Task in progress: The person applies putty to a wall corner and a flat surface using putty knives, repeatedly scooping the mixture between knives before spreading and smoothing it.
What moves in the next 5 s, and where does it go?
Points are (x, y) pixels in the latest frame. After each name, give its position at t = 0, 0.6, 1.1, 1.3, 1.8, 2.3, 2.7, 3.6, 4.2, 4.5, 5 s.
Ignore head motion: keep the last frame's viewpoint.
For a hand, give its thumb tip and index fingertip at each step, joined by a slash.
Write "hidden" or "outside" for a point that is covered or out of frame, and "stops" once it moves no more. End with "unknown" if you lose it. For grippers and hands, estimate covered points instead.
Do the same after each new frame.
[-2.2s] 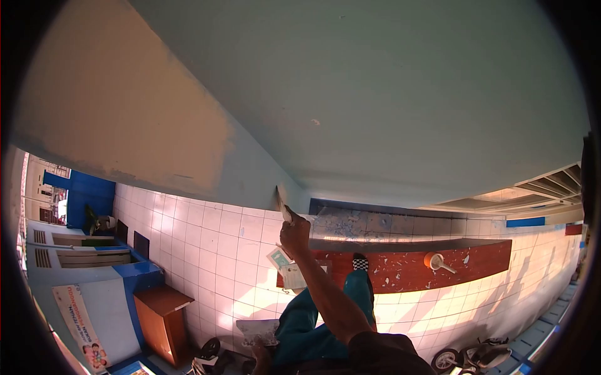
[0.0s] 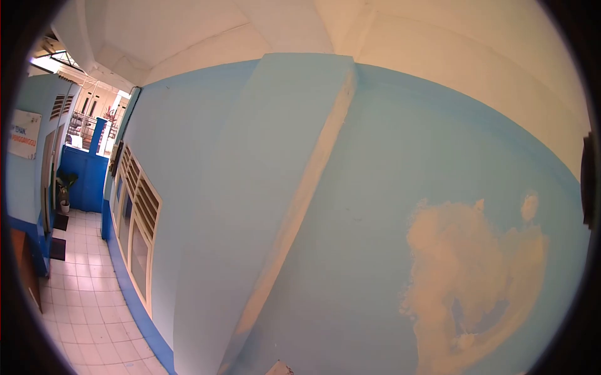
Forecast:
small putty scraper: hidden hidden hidden hidden outside outside outside (428, 369) outside (459, 365) (431, 366)

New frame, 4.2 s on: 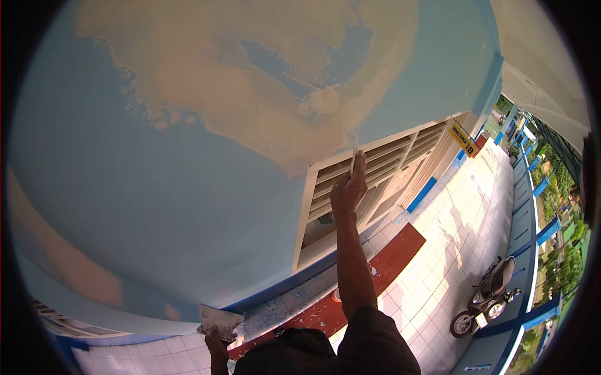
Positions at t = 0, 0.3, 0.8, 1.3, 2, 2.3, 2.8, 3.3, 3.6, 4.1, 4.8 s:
small putty scraper: (355, 153) (343, 136) (299, 157) (256, 196) (314, 157) (288, 143) (310, 136) (277, 141) (242, 198) (241, 296) (220, 313)
wide red putty scraper: (220, 322) (216, 329) (212, 331) (208, 334) (201, 342) (201, 344) (208, 329) (213, 329) (216, 331) (203, 315) (220, 300)
left hand: (215, 328)/(217, 323) (212, 335)/(213, 330) (207, 336)/(210, 331) (204, 339)/(207, 334) (200, 349)/(203, 345) (200, 350)/(202, 347) (205, 338)/(208, 336) (211, 337)/(210, 332) (212, 338)/(212, 332) (201, 332)/(200, 317) (217, 320)/(224, 318)
right hand: (347, 175)/(357, 154) (335, 157)/(347, 137) (292, 178)/(307, 156) (261, 217)/(269, 196) (304, 155)/(307, 155) (281, 136)/(282, 137) (314, 154)/(316, 137) (274, 171)/(286, 143) (248, 219)/(247, 196) (249, 310)/(246, 296) (238, 329)/(238, 320)

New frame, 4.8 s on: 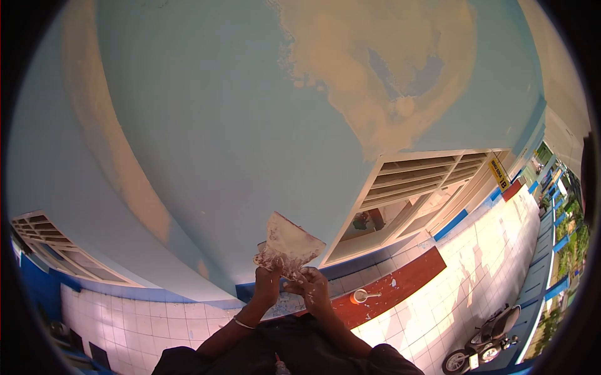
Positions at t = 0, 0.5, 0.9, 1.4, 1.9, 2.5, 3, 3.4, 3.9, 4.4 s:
small putty scraper: (279, 262) (261, 271) (252, 280) (245, 290) (242, 293) (245, 288) (229, 303) (226, 306) (227, 302) (226, 310)
wide red putty scraper: (288, 247) (361, 243) (402, 165) (367, 97) (386, 141) (370, 185) (394, 147) (416, 100) (403, 155) (416, 117)
left hand: (281, 263)/(284, 265) (267, 280)/(263, 271) (257, 292)/(253, 281) (252, 300)/(246, 290) (248, 301)/(242, 291) (253, 298)/(247, 288) (237, 310)/(231, 302) (234, 310)/(228, 305) (233, 308)/(229, 302) (229, 312)/(228, 308)
right hand: (298, 276)/(297, 269) (379, 252)/(380, 238) (405, 183)/(411, 167) (368, 129)/(358, 110) (380, 159)/(376, 143) (373, 191)/(376, 178) (410, 137)/(403, 133) (434, 98)/(425, 96) (416, 147)/(414, 143) (432, 106)/(424, 105)

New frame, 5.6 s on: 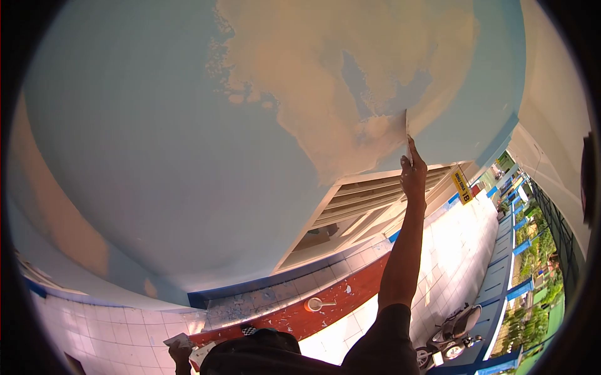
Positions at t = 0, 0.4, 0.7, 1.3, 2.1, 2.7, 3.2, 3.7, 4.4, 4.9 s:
small putty scraper: (178, 342) (178, 335) (177, 339) (174, 344) (170, 357) (167, 357) (174, 356) (168, 359) (169, 359) (176, 373)
wide red putty scraper: (408, 137) (373, 156) (351, 165) (311, 204) (343, 123) (326, 126) (287, 160) (357, 158) (243, 190) (264, 119)
left hand: (184, 340)/(183, 339) (182, 336)/(181, 333) (185, 339)/(177, 336) (176, 343)/(177, 341) (169, 355)/(172, 351) (166, 357)/(169, 353) (177, 353)/(176, 351) (172, 357)/(172, 357) (181, 359)/(174, 359) (181, 371)/(181, 371)
right hand: (406, 159)/(409, 136) (364, 177)/(374, 156) (335, 183)/(350, 164) (312, 215)/(320, 197) (362, 112)/(356, 109) (318, 164)/(330, 120) (281, 192)/(284, 161) (359, 167)/(359, 160) (263, 214)/(256, 177) (268, 169)/(267, 121)

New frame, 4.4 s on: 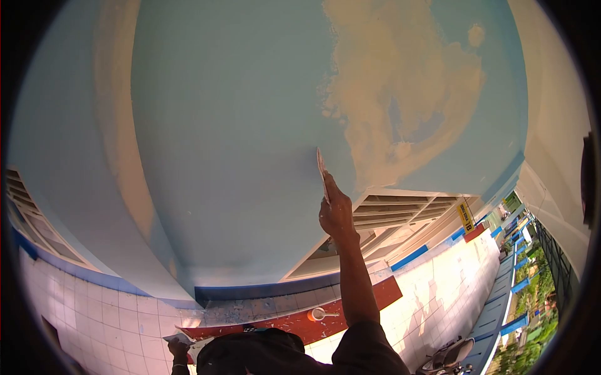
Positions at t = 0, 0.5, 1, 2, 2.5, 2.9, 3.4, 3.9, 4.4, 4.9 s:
small putty scraper: (177, 339) (180, 355) (178, 343) (206, 326) (255, 301) (280, 296) hidden hidden hidden hidden
wide red putty scraper: (323, 174) (350, 130) (372, 141) (322, 300) (323, 310) (318, 300) (298, 294) (298, 291) (298, 295) (313, 298)
left hand: (190, 341)/(183, 340) (187, 353)/(186, 353) (181, 343)/(181, 341) (217, 332)/(211, 330) (259, 311)/(255, 304) (286, 302)/(280, 301) (294, 304)/(292, 302) (299, 295)/(295, 296) (297, 295)/(294, 298) (312, 300)/(313, 301)
right hand: (332, 194)/(335, 166) (347, 161)/(352, 132) (363, 166)/(372, 140) (333, 302)/(328, 298) (327, 315)/(325, 313) (321, 308)/(320, 304) (305, 303)/(303, 301) (337, 318)/(337, 319) (332, 312)/(333, 311) (324, 311)/(326, 313)

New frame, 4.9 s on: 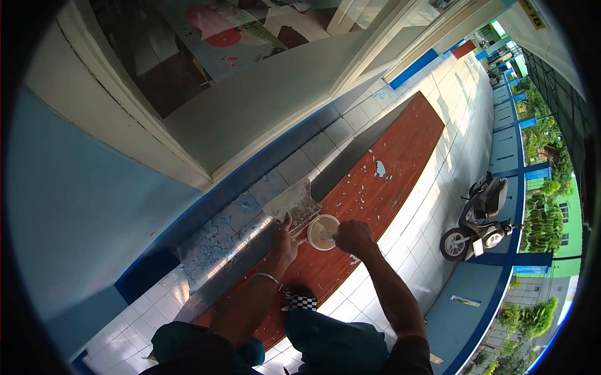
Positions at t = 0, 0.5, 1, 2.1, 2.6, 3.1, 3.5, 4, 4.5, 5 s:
wide red putty scraper: (292, 205) (286, 198) (287, 205) (263, 261) (231, 259) hidden hidden hidden hidden hidden
narrow putty knife with handle: (336, 236) (352, 246) (369, 241) (375, 206) (338, 233) hidden hidden hidden hidden hidden
left hand: (289, 215)/(295, 213) (282, 208)/(285, 207) (271, 220)/(270, 216) (234, 279)/(236, 261) (207, 278)/(213, 264) unknown
right hand: (336, 236)/(344, 238) (361, 252)/(363, 254) (371, 264)/(378, 256) (387, 238)/(395, 228) (354, 241)/(350, 236) unknown

